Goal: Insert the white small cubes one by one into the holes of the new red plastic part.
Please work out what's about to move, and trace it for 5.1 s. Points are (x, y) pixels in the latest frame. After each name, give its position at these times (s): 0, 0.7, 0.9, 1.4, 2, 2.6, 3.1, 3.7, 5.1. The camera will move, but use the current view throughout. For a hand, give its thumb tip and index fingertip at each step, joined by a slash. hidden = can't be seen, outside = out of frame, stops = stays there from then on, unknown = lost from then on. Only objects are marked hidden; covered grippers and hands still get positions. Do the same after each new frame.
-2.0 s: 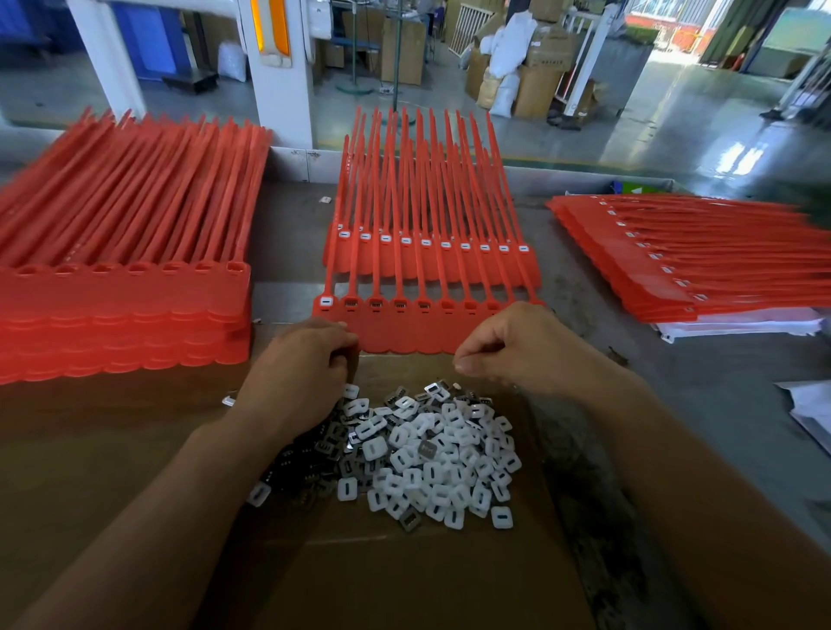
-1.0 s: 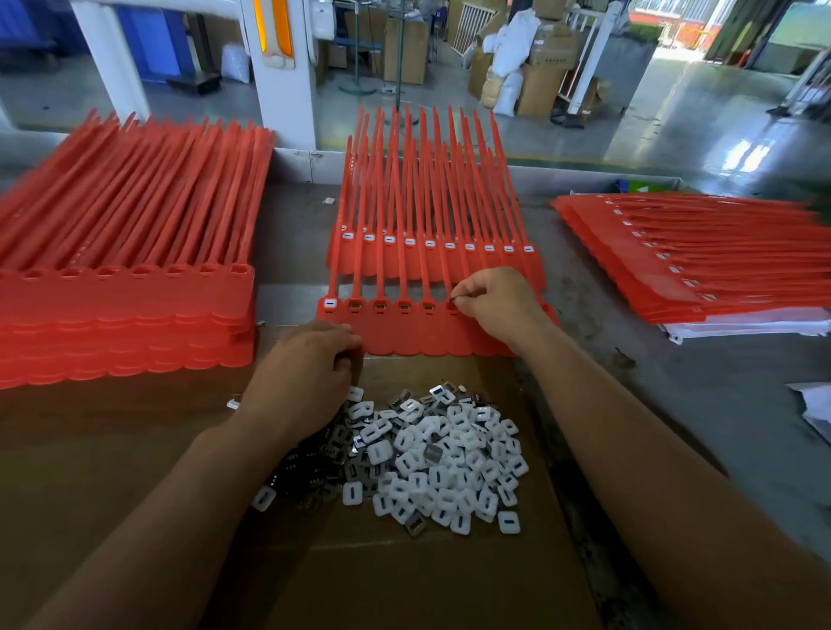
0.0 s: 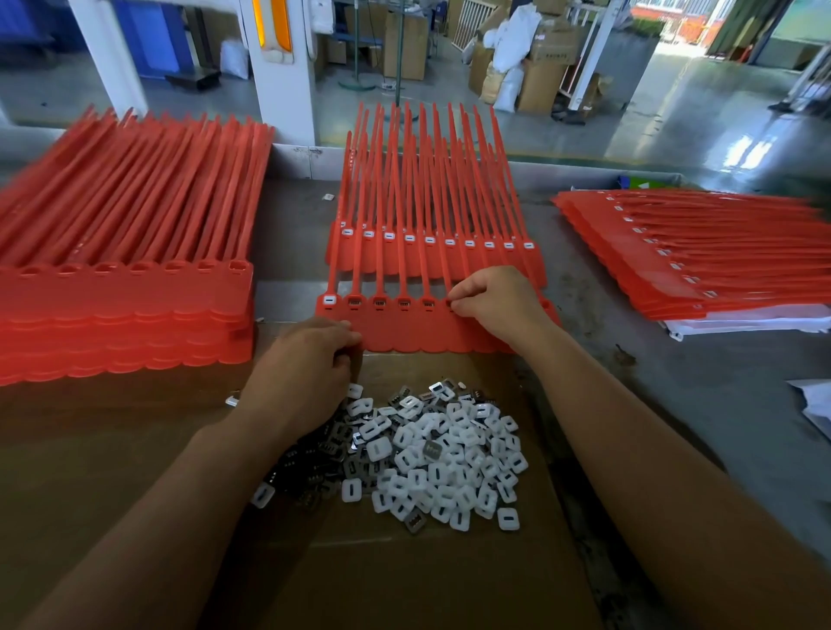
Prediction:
small metal clip: hidden hidden (446, 384) (452, 358) (477, 298) (473, 302) (474, 303) hidden (474, 303)
right hand: (450, 298)/(443, 292) (442, 384)/(431, 380) (443, 385)/(440, 381) (450, 356)/(447, 357) (480, 296)/(470, 297) (479, 295)/(466, 303) (473, 301)/(470, 301) (428, 356)/(424, 351) (500, 287)/(492, 290)

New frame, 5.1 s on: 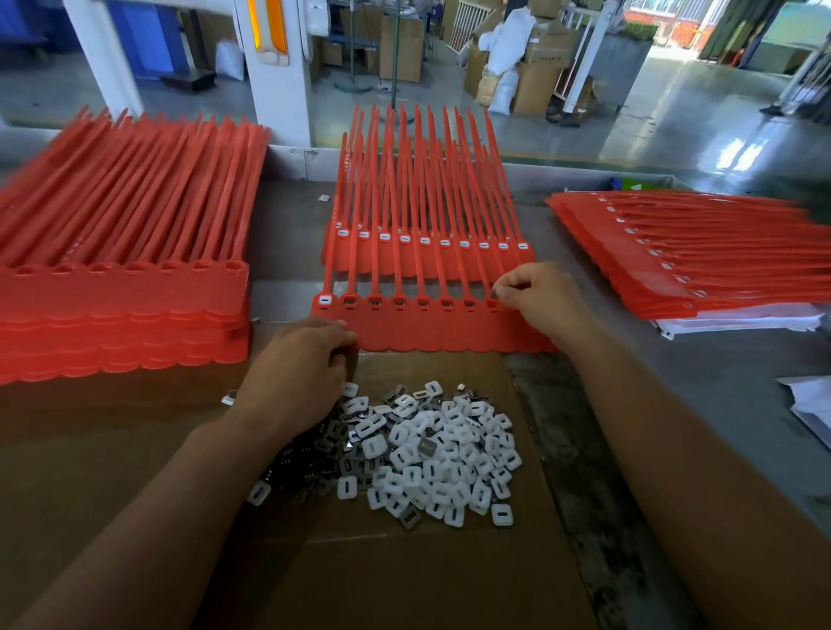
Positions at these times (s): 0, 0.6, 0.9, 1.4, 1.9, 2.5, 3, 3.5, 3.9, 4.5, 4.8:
small metal clip: hidden hidden hidden hidden (396, 394) (411, 377) (517, 293) (512, 304) (512, 303) (514, 301) hidden
right hand: (495, 286)/(487, 289) (493, 297)/(492, 294) (490, 293)/(484, 295) (464, 289)/(456, 287) (396, 383)/(387, 384) (413, 369)/(402, 376) (517, 289)/(509, 290) (515, 298)/(508, 304) (514, 298)/(511, 290) (513, 285)/(507, 286) (466, 351)/(465, 349)

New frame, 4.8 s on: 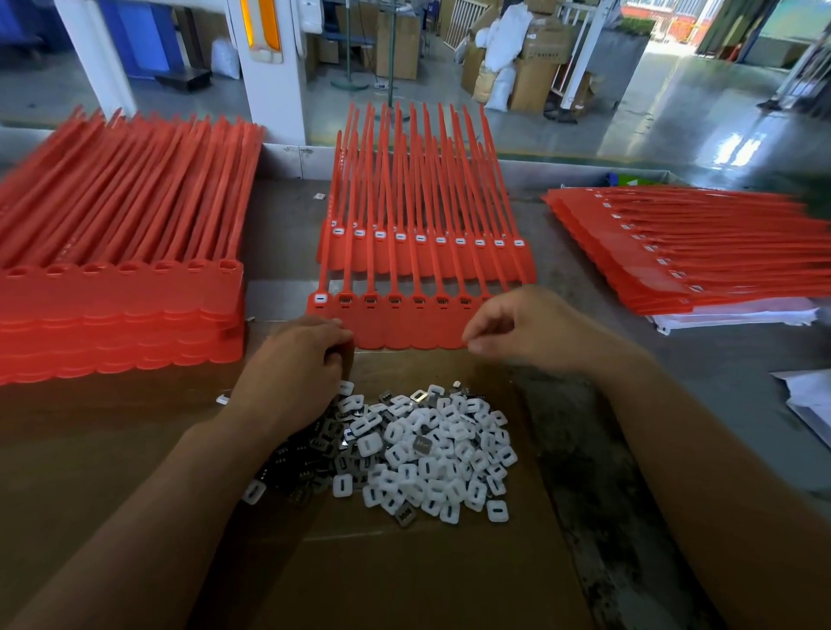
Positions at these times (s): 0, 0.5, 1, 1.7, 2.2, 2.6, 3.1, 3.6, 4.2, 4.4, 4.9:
small metal clip: hidden (464, 392) (465, 391) (469, 373) (473, 372) (501, 348) (541, 289) (531, 301) stops
right hand: (461, 349)/(460, 346) (456, 389)/(453, 383) (453, 383)/(454, 381) (464, 366)/(460, 371) (462, 369)/(471, 378) (493, 343)/(500, 347) (547, 290)/(534, 286) (536, 295)/(524, 297) (533, 304)/(530, 288) (532, 305)/(534, 289) (467, 322)/(467, 323)

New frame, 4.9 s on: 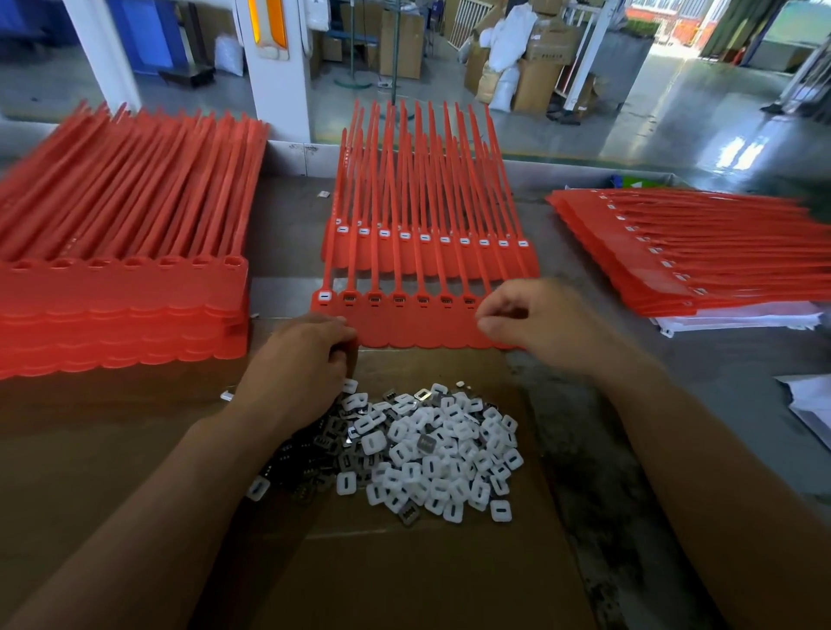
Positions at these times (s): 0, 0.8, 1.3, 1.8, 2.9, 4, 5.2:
white square plastic insert: hidden (450, 395) (457, 390) (415, 306) (347, 295) stops
right hand: (472, 321)/(472, 322) (441, 392)/(435, 389) (444, 379)/(440, 386) (411, 303)/(407, 304) (344, 291)/(344, 281) (369, 356)/(362, 352) (369, 394)/(365, 391)

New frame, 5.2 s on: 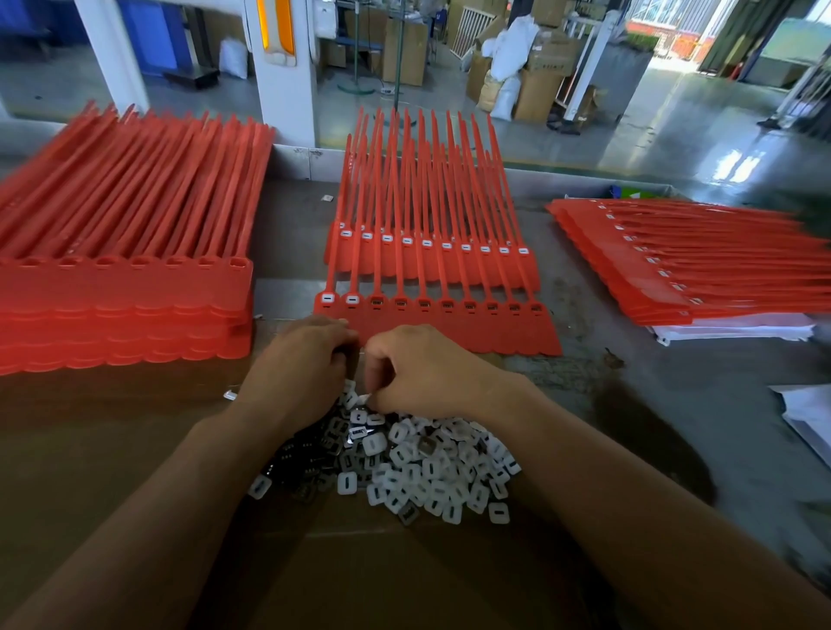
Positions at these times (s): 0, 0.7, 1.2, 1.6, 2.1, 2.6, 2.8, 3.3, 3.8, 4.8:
white square plastic insert: (362, 399) (395, 303) (375, 298) stops
white square plastic insert: hidden hidden hidden hidden hidden hidden hidden hidden (372, 403) (406, 294)
right hand: (370, 397)/(365, 393) (390, 298)/(381, 292) (370, 290)/(368, 291) (369, 294)/(375, 293) (367, 297)/(384, 278) (373, 314)/(371, 305) (358, 360)/(351, 355) (346, 378)/(345, 364) (369, 406)/(356, 399) (407, 287)/(402, 288)

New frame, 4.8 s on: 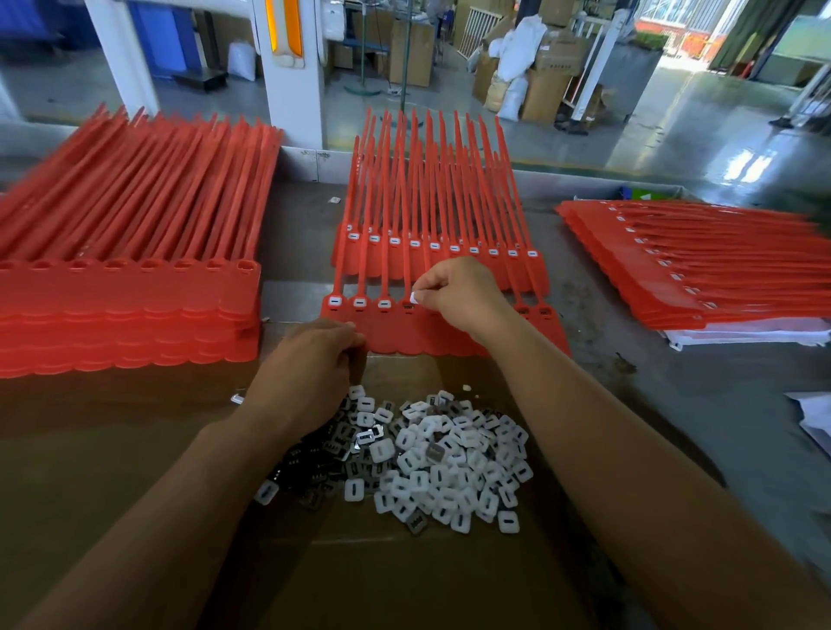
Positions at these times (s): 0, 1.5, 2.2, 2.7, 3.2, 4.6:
white square plastic insert: hidden hidden (416, 404) (430, 355) (456, 309) (431, 306)
right hand: (414, 290)/(409, 291) (412, 293)/(411, 287) (404, 411)/(407, 401) (425, 359)/(423, 352) (449, 308)/(447, 303) (422, 290)/(432, 280)

